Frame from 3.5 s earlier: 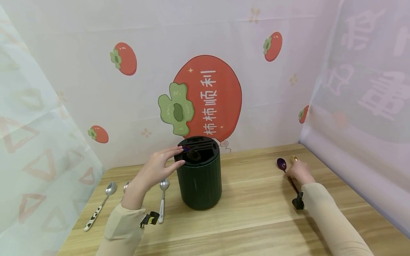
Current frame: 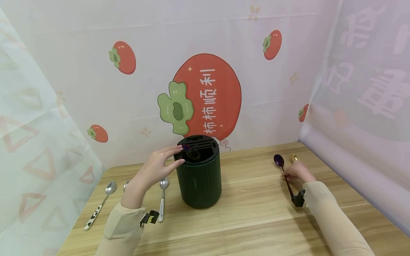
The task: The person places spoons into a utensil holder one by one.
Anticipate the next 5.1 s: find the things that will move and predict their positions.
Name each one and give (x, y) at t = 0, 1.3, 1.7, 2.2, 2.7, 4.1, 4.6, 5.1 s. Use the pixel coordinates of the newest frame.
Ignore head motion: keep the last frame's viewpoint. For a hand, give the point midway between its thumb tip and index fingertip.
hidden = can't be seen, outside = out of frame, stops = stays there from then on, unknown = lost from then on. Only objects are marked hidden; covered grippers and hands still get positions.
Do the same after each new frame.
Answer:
purple metal spoon: (286, 178) (285, 172) (283, 169) (280, 165) (276, 161) (262, 152) (255, 149) (250, 146)
right hand: (285, 177) (284, 168) (282, 166) (279, 161) (275, 156) (262, 147) (255, 143) (250, 141)

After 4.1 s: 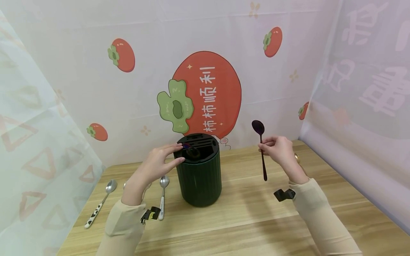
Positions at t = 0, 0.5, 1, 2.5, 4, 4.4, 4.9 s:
purple metal spoon: (262, 150) (256, 147) (250, 144) (233, 134) (217, 120) (213, 115) (210, 119)
right hand: (262, 145) (255, 142) (250, 140) (232, 130) (214, 116) (210, 112) (208, 113)

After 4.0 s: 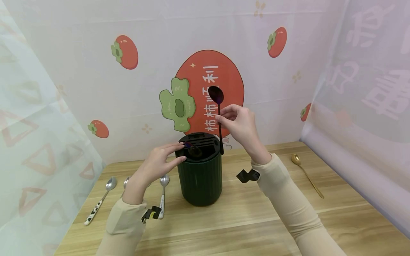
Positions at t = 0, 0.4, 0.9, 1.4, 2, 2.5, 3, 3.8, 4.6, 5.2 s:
purple metal spoon: (220, 120) (216, 115) (213, 119) (212, 128) (212, 134) (212, 137) (212, 141) hidden hidden hidden
right hand: (217, 116) (214, 111) (212, 113) (210, 122) (211, 128) (211, 131) (211, 134) (223, 135) (251, 142) (267, 148)

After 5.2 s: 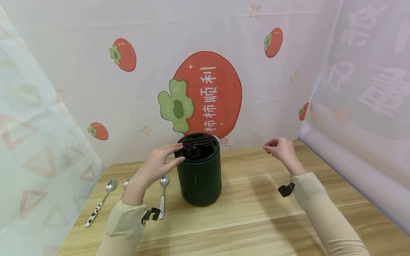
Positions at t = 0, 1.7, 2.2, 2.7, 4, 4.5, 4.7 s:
right hand: (265, 148) (298, 161) (308, 167) (308, 173) (303, 173) stops

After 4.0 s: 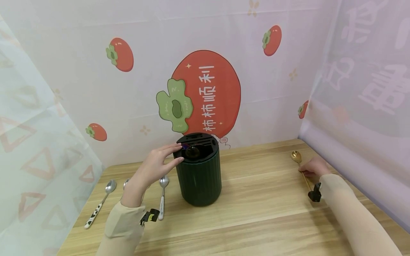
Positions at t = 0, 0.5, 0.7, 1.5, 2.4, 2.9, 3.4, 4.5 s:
gold metal spoon: (304, 172) (301, 172) (300, 170) (296, 165) (289, 159) (283, 156) (278, 155) (267, 151)
right hand: (303, 172) (301, 172) (301, 171) (296, 164) (288, 158) (283, 154) (279, 153) (267, 149)

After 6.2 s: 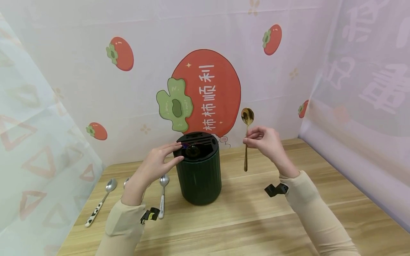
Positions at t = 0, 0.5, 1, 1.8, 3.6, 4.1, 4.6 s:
gold metal spoon: (247, 139) (242, 135) (237, 131) (230, 122) (209, 119) (208, 126) (210, 130)
right hand: (246, 138) (241, 134) (236, 130) (229, 121) (208, 119) (207, 125) (208, 126)

